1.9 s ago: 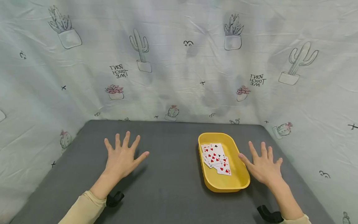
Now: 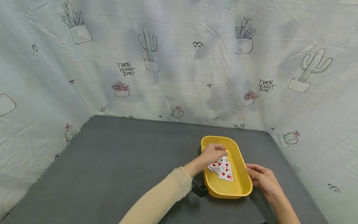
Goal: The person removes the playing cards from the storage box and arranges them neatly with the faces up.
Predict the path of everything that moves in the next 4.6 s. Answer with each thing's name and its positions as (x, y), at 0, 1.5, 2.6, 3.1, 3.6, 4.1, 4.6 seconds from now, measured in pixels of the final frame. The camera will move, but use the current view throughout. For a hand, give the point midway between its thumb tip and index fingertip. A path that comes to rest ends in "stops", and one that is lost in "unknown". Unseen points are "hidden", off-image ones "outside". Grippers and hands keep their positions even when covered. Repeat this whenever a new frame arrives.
seven of hearts card: (215, 166) (227, 162) (233, 173) (235, 180) (239, 178) (232, 150) (192, 150)
left hand: (227, 153) (225, 154) (227, 166) (230, 172) (235, 175) (228, 147) (188, 147)

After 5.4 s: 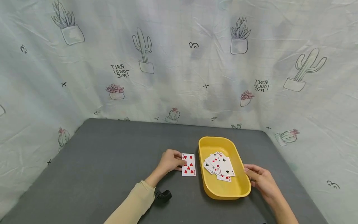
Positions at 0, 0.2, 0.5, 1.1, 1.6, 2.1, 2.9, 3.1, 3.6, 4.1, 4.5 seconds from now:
left hand: (184, 162) (183, 161) (182, 162) (181, 161) (179, 161) (179, 161) (225, 155) (227, 158) (221, 158) stops

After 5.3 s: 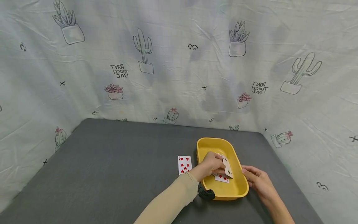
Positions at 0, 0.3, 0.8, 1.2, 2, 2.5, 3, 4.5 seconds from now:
two of clubs card: (227, 167) (227, 166) (227, 167) (228, 157) (196, 149) (171, 153) (166, 157) (167, 162)
left hand: (224, 165) (224, 164) (224, 165) (220, 157) (189, 148) (165, 152) (160, 158) (160, 163)

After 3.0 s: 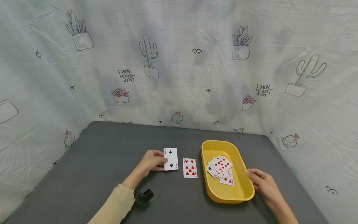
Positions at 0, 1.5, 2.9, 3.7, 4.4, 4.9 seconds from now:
two of clubs card: (171, 159) (172, 165) stops
left hand: (165, 160) (165, 165) (164, 166) (165, 166) (212, 161) (231, 160)

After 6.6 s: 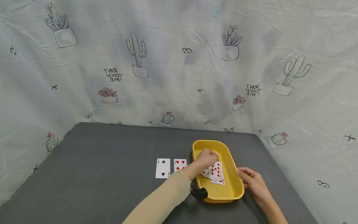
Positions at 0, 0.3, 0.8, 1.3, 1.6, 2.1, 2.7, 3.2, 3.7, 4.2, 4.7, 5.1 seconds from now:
nine of diamonds card: (216, 170) (217, 171) (221, 171) (220, 170) (220, 169) (220, 164) (222, 164) (223, 164) (223, 163) (223, 163) (223, 161) (215, 152)
left hand: (216, 162) (214, 164) (215, 164) (215, 162) (219, 164) (216, 158) (218, 162) (219, 164) (220, 164) (221, 164) (218, 163) (208, 154)

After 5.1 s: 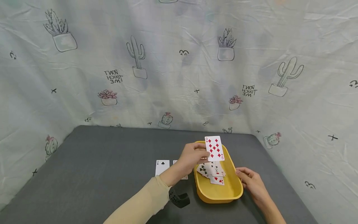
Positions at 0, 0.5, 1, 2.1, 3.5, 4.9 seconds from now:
nine of diamonds card: (215, 149) (176, 148) (150, 157) (145, 167) stops
left hand: (208, 151) (169, 152) (143, 160) (137, 169) (136, 170) (135, 173)

